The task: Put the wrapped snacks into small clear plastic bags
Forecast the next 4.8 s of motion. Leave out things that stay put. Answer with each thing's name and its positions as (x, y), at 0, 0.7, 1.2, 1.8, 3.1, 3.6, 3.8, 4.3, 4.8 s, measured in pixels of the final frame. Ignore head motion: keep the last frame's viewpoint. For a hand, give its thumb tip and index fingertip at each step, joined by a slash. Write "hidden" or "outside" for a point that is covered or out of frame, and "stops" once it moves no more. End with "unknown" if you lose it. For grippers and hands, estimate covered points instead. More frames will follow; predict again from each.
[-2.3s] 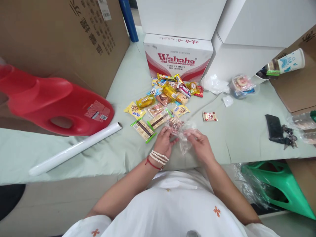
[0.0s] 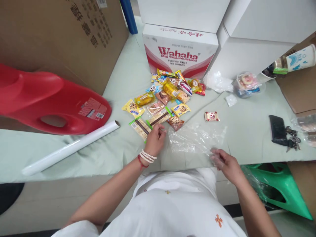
clear plastic wrap: (196, 138) (228, 143) (215, 141) (191, 140) (193, 145) (187, 146) (184, 152) (189, 149) (196, 144)
green-edged snack bar: (159, 117) (159, 117) (159, 117) (159, 117) (159, 117) (160, 118) (144, 119) (148, 122) (160, 128)
left hand: (167, 130)/(165, 129) (195, 142)/(194, 138) (190, 130)/(184, 130) (177, 144)/(176, 134) (169, 146)/(172, 138) (176, 156)/(176, 144) (174, 154)/(176, 145) (173, 153)/(174, 142) (173, 154)/(173, 143)
right hand: (212, 157)/(211, 154) (207, 156)/(209, 161) (199, 148)/(201, 151) (202, 151)/(198, 135) (187, 119)/(188, 116) (162, 124)/(161, 115) (140, 128)/(152, 116) (150, 129)/(153, 120) unknown

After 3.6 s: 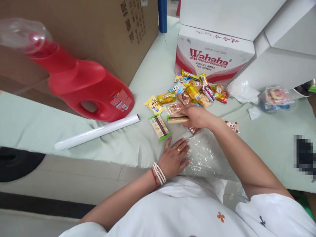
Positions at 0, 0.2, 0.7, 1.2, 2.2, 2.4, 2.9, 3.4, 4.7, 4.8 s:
clear plastic wrap: (202, 153) (198, 158) (203, 156) (211, 151) (195, 158) (196, 158) (191, 155) (193, 156) (201, 146) (201, 146)
green-edged snack bar: (178, 119) (163, 118) (166, 121) (177, 129) (200, 147) (200, 147) (199, 146) (206, 143) (199, 144) (198, 144)
left hand: (189, 160)/(191, 148) (187, 158)/(190, 149) (186, 156)/(189, 145) (187, 157)/(187, 147) (173, 171)/(179, 160) (175, 167)/(180, 154) (167, 156)/(174, 153) (165, 157)/(174, 150) (188, 147)/(195, 142) (191, 150)/(198, 146)
right hand: (180, 125)/(180, 117) (159, 126)/(171, 116) (168, 128)/(171, 120) unknown

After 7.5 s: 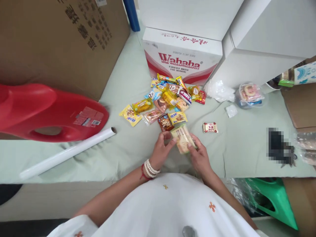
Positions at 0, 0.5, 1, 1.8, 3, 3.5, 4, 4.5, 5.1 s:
clear plastic wrap: (183, 139) (228, 111) (260, 91) (262, 93) stops
green-edged snack bar: (183, 139) (228, 111) (260, 91) (262, 93) stops
clear plastic wrap: (231, 111) (231, 111) (231, 111) (206, 127) (192, 136) (189, 142) (179, 138) (178, 137) (190, 139)
left hand: (177, 139)/(174, 137) (170, 141)/(168, 137) (152, 157)/(152, 152) (172, 141)/(172, 144) (172, 128)/(172, 131) (173, 129)/(173, 133) (166, 127)/(175, 131) unknown

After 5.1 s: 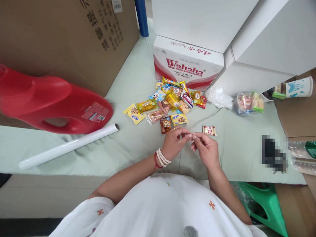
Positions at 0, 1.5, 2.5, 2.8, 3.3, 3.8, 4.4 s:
clear plastic wrap: (191, 139) (188, 139) (186, 140) (184, 139) (179, 140) (182, 143) (191, 149)
left hand: (192, 134)/(191, 136) (189, 139)/(189, 141) (176, 125)/(171, 130) (169, 123)/(167, 130) (162, 127)/(158, 132) (163, 129)/(160, 131) (169, 144)/(173, 137)
right hand: (193, 136)/(190, 136) (190, 138)/(189, 136) (203, 134)/(204, 136) (211, 135)/(201, 141) (200, 139)/(195, 143) (202, 138)/(203, 144) (208, 144)/(207, 149)

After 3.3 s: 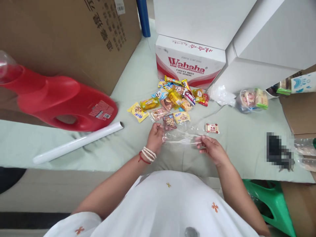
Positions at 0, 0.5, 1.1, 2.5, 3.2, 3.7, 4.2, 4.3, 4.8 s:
clear plastic wrap: (182, 136) (185, 140) (194, 146) (195, 143) (192, 146) (187, 153) (188, 152) (184, 152) (189, 149)
small red and white snack packet: (212, 128) (212, 128) (212, 128) (209, 123) (192, 131) (192, 131) (192, 131) (191, 133) (218, 140)
pinkish clear-wrapped snack packet: (159, 115) (159, 115) (159, 115) (159, 115) (159, 115) (156, 113) (201, 132) (195, 133) (226, 136)
left hand: (164, 124)/(161, 129) (166, 126)/(163, 128) (172, 141)/(176, 135) (173, 161)/(182, 142) (174, 152)/(180, 140) (170, 161)/(177, 142) (165, 162)/(174, 143) (165, 162)/(174, 143) (169, 160)/(176, 137)
right hand: (202, 136)/(198, 140) (205, 135)/(206, 141) (211, 141)/(210, 146) (210, 120)/(207, 118) (211, 118)/(211, 117) (163, 114)/(162, 112) (200, 131)/(205, 133) (193, 137)/(200, 133) (219, 138)/(220, 135)

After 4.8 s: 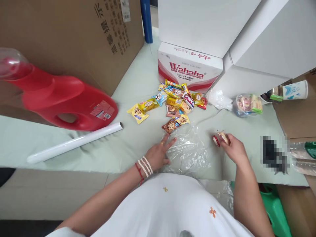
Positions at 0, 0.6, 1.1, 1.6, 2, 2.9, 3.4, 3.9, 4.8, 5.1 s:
clear plastic wrap: (188, 150) (190, 149) (189, 150) (179, 153) (180, 152) (186, 147) (183, 146) (188, 146) (184, 151) (179, 151)
small red and white snack packet: (216, 140) (210, 140) (216, 138) (178, 144) (187, 146) (187, 146) (187, 146) (189, 148) (185, 145) (184, 144)
pinkish clear-wrapped snack packet: (224, 138) (213, 138) (219, 138) (179, 144) (186, 148) (186, 148) (186, 148) (189, 151) (185, 150) (184, 149)
left hand: (167, 162)/(175, 139) (168, 159)/(174, 138) (170, 157)/(173, 135) (158, 152)/(168, 137) (159, 168)/(168, 162) (169, 168)/(173, 160) (155, 144)/(156, 139) (179, 153)/(185, 148) (169, 156)/(173, 157) (165, 154)/(164, 148)
right hand: (217, 140)/(217, 137) (208, 141)/(214, 135) (215, 142)/(216, 132) (184, 148)/(176, 141) (199, 165)/(195, 157) (202, 146)/(201, 150) (200, 135)/(197, 133) (191, 135)/(187, 136) (189, 157)/(179, 155) (188, 165)/(181, 155)

